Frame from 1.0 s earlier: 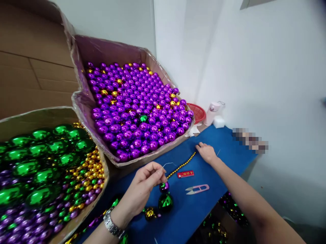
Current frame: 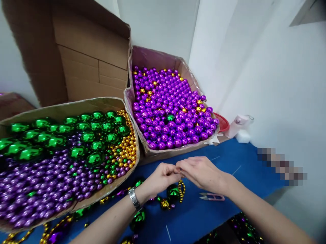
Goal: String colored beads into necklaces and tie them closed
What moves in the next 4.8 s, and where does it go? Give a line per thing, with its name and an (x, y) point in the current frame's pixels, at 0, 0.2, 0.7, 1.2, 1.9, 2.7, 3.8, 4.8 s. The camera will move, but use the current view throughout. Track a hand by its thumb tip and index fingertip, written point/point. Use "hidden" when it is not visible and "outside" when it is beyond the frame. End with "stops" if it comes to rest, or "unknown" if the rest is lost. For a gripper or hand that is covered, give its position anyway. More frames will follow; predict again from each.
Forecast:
purple, green and gold bead necklace: (163, 200) (163, 201) (160, 203) (153, 211) (142, 222) (155, 200) (158, 199) (158, 200)
left hand: (185, 176)/(183, 184) (187, 180)/(184, 184) (185, 169)/(183, 174) (187, 163)/(184, 170) (188, 174)/(183, 180) (179, 166)/(174, 173) (171, 172)/(170, 148) (171, 170)/(173, 146)
right hand: (182, 173)/(179, 173) (182, 170)/(178, 170) (201, 157)/(193, 165) (196, 126)/(196, 141) (205, 61)/(208, 95) (181, 163)/(174, 154) (174, 172)/(171, 179) (181, 168)/(180, 173)

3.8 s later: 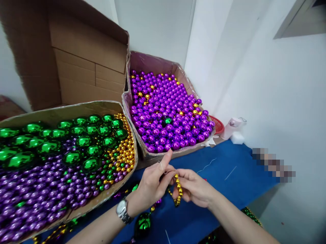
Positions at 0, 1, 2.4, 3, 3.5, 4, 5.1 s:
purple, green and gold bead necklace: (159, 202) (159, 203) (156, 204) (155, 205) (154, 206) (151, 205) (146, 212)
left hand: (172, 175)/(170, 151) (171, 172)/(173, 149) (168, 175)/(172, 171) (149, 168)/(153, 176) (149, 166)/(150, 178) (143, 178)/(139, 194) (139, 177)/(139, 188)
right hand: (174, 174)/(171, 181) (181, 170)/(180, 176) (173, 177)/(174, 185) (174, 180)/(175, 189) (188, 168)/(191, 180) (190, 167)/(197, 177) (156, 181)/(158, 185)

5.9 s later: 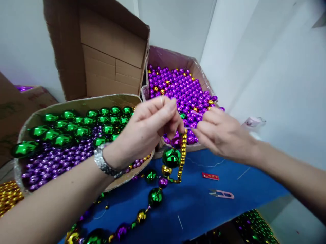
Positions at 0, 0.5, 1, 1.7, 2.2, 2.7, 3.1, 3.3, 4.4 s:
purple, green and gold bead necklace: (160, 184) (159, 172) (170, 190) (172, 193) (175, 185) (178, 188) (178, 193) (176, 194) (172, 197)
left hand: (175, 108)/(177, 125) (154, 82)/(153, 107) (178, 153)/(173, 163) (186, 163)/(189, 167) (179, 145)/(180, 156) (181, 150)/(180, 161) (184, 167)/(182, 178) (184, 170)/(180, 181) (172, 170)/(170, 169)

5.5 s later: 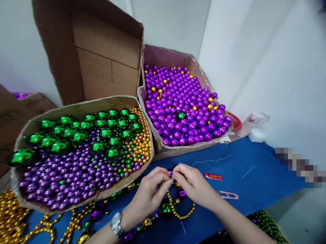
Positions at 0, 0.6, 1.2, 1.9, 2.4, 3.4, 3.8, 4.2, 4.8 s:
left hand: (169, 182)/(172, 186) (162, 166)/(161, 175) (165, 175)/(169, 181) (167, 175)/(167, 181) (168, 175)/(167, 179) (167, 176)/(167, 180) (160, 175)/(159, 182) (166, 177)/(162, 185) (176, 173)/(180, 174)
right hand: (176, 174)/(176, 180) (194, 164)/(194, 174) (185, 180)/(182, 184) (174, 179)/(168, 174) (169, 182)/(169, 182) (172, 181)/(173, 186) (189, 169)/(188, 173) (186, 171)/(190, 178) (179, 182)/(180, 191)

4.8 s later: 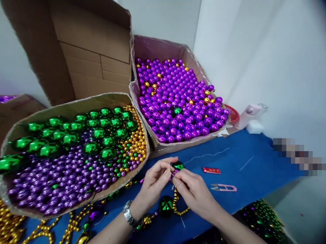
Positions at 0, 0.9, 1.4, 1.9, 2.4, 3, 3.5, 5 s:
purple, green and gold bead necklace: (168, 203) (187, 191) (182, 194) (183, 194) (185, 194) (188, 191) (187, 191) (187, 194)
pink thread snips: (224, 188) (220, 183) (210, 181) (195, 177) (206, 176) (218, 192) stops
red lighter: (211, 170) (211, 170) (211, 170) (211, 170) (211, 170) (208, 168) (203, 168) (200, 170)
white thread offcut: hidden hidden hidden hidden (193, 155) (189, 149) (192, 149) (193, 150)
left hand: (171, 172)/(175, 173) (189, 189)/(195, 174) (185, 177)/(194, 169) (189, 179)/(198, 166) (187, 177)/(193, 162) (189, 174)/(190, 154) (193, 176)/(194, 155) (195, 178)/(195, 156)
right hand: (175, 180)/(175, 189) (211, 172)/(210, 171) (215, 180)/(208, 182) (198, 178)/(195, 180) (207, 179)/(202, 177) (210, 171)/(207, 166) (202, 172)/(198, 168) (196, 167)/(202, 171)

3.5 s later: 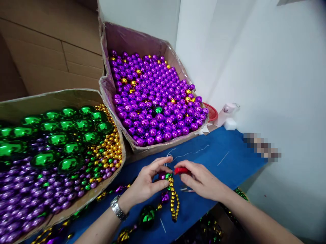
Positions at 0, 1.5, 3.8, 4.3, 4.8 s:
red lighter: (182, 171) (180, 173) (199, 181) stops
white thread offcut: (170, 152) (171, 154) hidden hidden (142, 219)
right hand: (180, 176)/(177, 172) (175, 172)/(181, 174) unknown

